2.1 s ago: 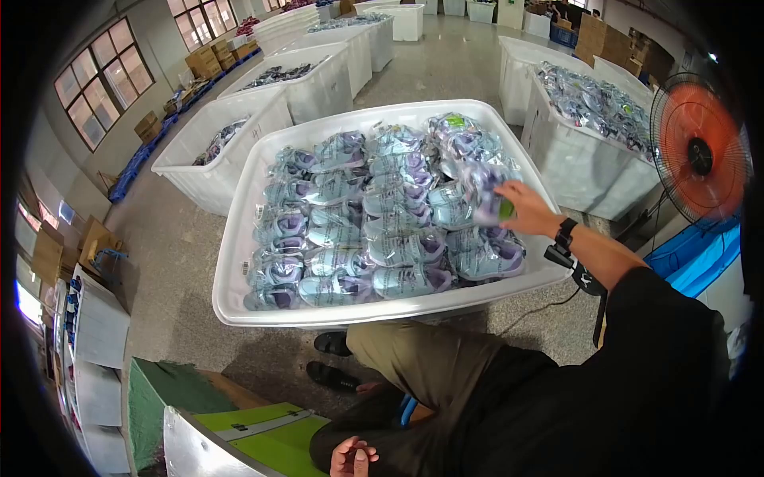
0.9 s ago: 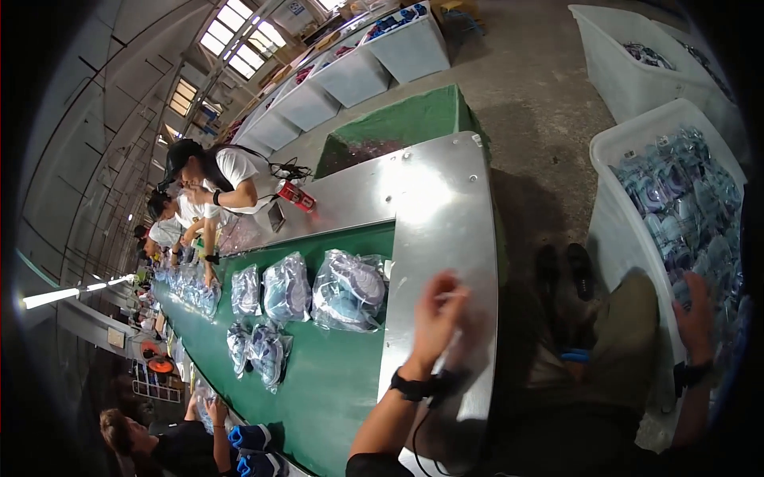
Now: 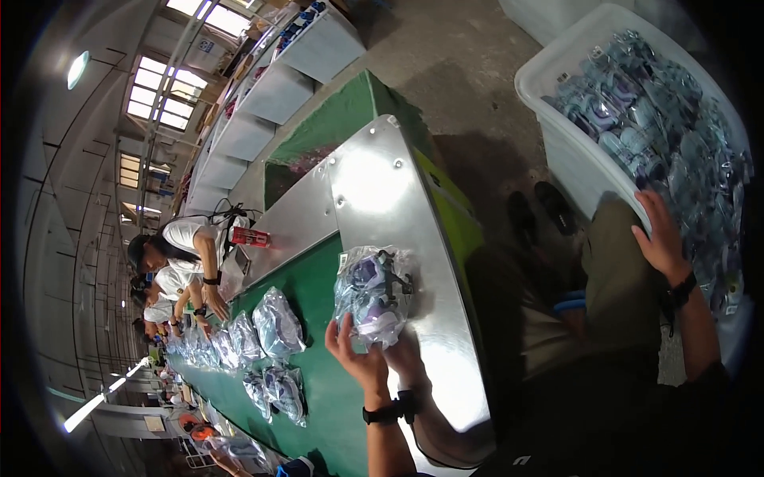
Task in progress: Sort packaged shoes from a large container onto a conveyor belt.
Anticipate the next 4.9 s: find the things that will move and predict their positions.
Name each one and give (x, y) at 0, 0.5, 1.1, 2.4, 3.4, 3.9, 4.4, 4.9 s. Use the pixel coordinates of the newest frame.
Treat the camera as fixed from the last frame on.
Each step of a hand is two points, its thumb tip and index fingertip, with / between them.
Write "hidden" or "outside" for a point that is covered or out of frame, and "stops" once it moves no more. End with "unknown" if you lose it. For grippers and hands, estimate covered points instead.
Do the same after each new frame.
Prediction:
bagged blue and purple shoes: (374, 295) (371, 279) (510, 267) hidden hidden hidden hidden hidden
bagged blue and purple shoes: (278, 324) (278, 324) (278, 324) hidden (303, 317) (318, 305) (372, 312) (479, 265)
left hand: (368, 341)/(344, 318) (356, 294)/(350, 283) (470, 297)/(455, 260) (510, 289)/(514, 278) (286, 337)/(278, 342) (321, 331)/(316, 327) (356, 355)/(334, 346) (436, 300)/(436, 263)
right hand: (642, 229)/(641, 195) (638, 232)/(640, 198) (583, 232)/(565, 217) (715, 221)/(719, 205) (617, 201)/(614, 179) (620, 199)/(618, 182) (618, 200)/(617, 184) (602, 260)/(593, 212)

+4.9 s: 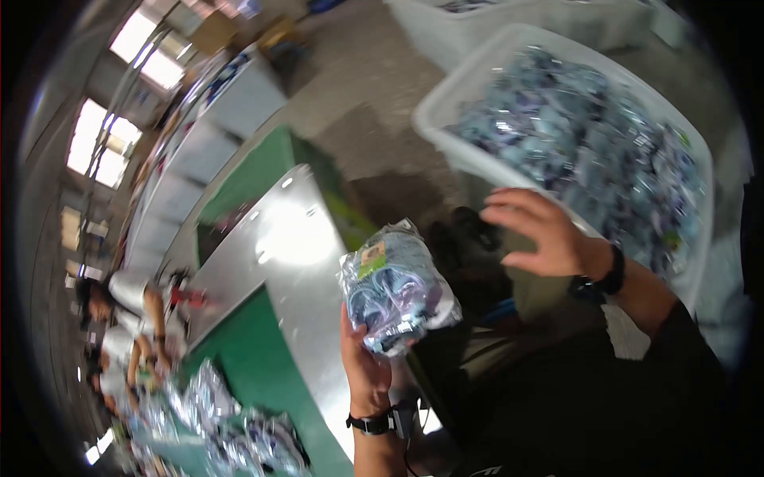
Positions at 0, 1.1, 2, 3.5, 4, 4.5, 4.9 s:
bagged blue and purple shoes: (396, 290) (666, 250) hidden (665, 258) stops
bagged blue and purple shoes: (236, 448) (236, 448) (236, 448) (236, 448) (236, 448) (236, 448) (273, 444)
left hand: (362, 328)/(358, 297) (461, 312)/(468, 300) (321, 399)/(305, 391) (463, 315)/(454, 289) (441, 338)/(439, 310) (338, 390)/(313, 381) (298, 456)/(267, 455)
right hand: (514, 258)/(489, 216) (658, 275)/(671, 252) (571, 246)/(556, 220) unknown

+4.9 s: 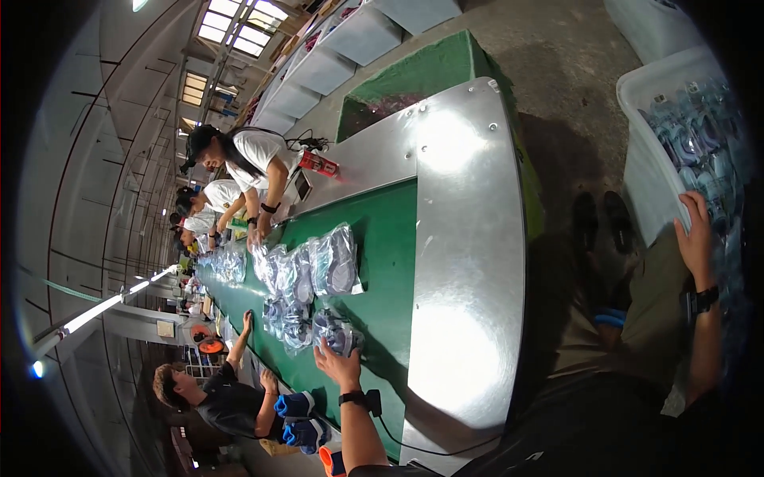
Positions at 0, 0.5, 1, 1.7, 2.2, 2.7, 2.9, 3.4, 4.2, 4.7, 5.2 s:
bagged blue and purple shoes: (337, 333) (361, 314) (487, 296) (557, 315) (587, 326) hidden hidden hidden hidden hidden hidden
bagged blue and purple shoes: (335, 260) (335, 260) (335, 260) (335, 260) (335, 260) (335, 260) (335, 260) (335, 260) (371, 253) (450, 286) (653, 330)
left hand: (351, 352)/(322, 339) (370, 333)/(348, 323) (458, 341)/(460, 342) (509, 358)/(526, 348) (526, 348)/(525, 320) (558, 312)/(573, 274) (568, 319)/(578, 284) (458, 301)/(444, 277) (375, 273)/(368, 272) (431, 304)/(403, 280) (542, 285)/(563, 277)
right hand: (684, 221)/(684, 197) (683, 224)/(684, 198) (677, 228)/(682, 206) (574, 301)/(562, 288) (572, 301)/(552, 296) unknown

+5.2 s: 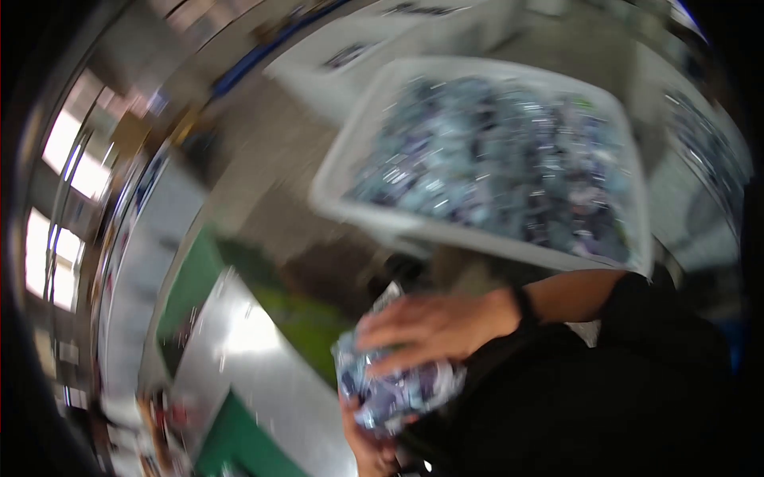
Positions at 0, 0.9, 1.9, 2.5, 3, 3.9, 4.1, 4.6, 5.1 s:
bagged blue and purple shoes: (394, 376) (557, 147) (535, 99) hidden hidden hidden (540, 117) stops
bagged blue and purple shoes: outside outside outside outside outside outside (336, 430) (443, 233) (515, 162)
left hand: (347, 397)/(364, 375) (399, 372)/(400, 356) (403, 386)/(394, 378) (370, 419)/(357, 408) outside outside outside/(324, 467) (423, 374)/(397, 349) (420, 370)/(404, 351)
right hand: (421, 364)/(377, 365) (555, 163)/(562, 129) (541, 128)/(541, 103) (478, 141)/(466, 123) (419, 208)/(404, 199) (414, 221)/(398, 207) (418, 320)/(374, 291) (479, 245)/(458, 199) (528, 184)/(522, 160)

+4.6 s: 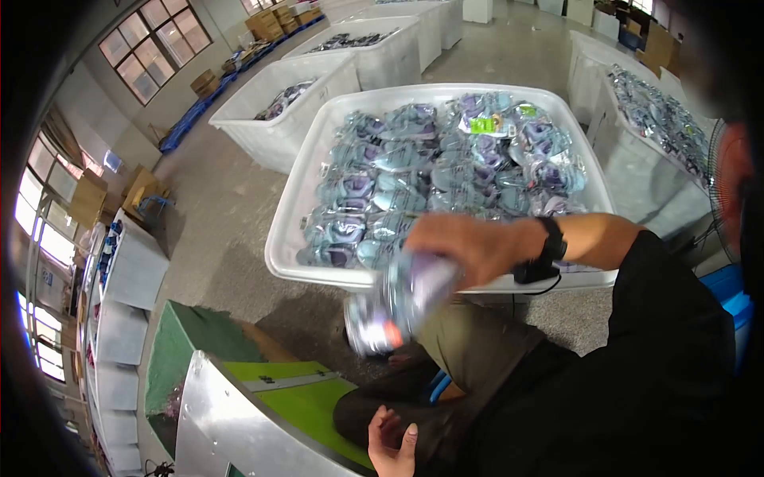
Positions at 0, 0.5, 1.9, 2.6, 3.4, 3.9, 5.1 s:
bagged blue and purple shoes: (400, 302) (467, 191) hidden hidden hidden (473, 205) (473, 205)
bagged blue and purple shoes: hidden hidden outside outside (435, 203) (480, 176) hidden
left hand: (414, 429)/(381, 410) (410, 424)/(389, 409) outside outside (367, 437)/(377, 417) (376, 430)/(378, 415) outside
right hand: (443, 298)/(411, 255) (483, 210)/(473, 186) (418, 292)/(397, 277) (415, 308)/(392, 291) (474, 226)/(466, 183) (487, 212)/(477, 183) (401, 287)/(379, 276)

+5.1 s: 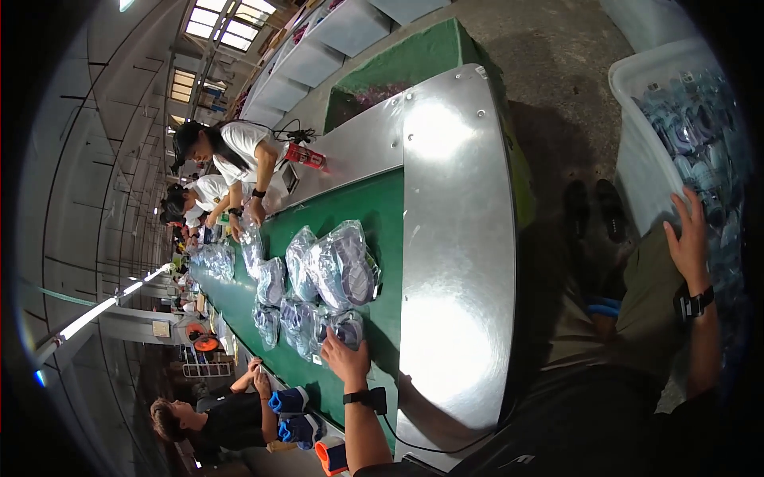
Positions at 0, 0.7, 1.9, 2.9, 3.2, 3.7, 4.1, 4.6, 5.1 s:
bagged blue and purple shoes: (340, 333) (373, 318) hidden hidden hidden hidden hidden hidden hidden
bagged blue and purple shoes: (344, 265) (344, 265) hidden (366, 265) (390, 270) (582, 291) (664, 293) hidden hidden
left hand: (361, 344)/(329, 328) (384, 351)/(356, 355) (596, 297)/(597, 267) (364, 280)/(344, 282) (396, 291)/(346, 282) (585, 271)/(571, 228) (583, 317)/(588, 277) (585, 311)/(589, 290) (586, 307)/(590, 288)
right hand: (677, 222)/(678, 195) (669, 237)/(672, 210) unknown

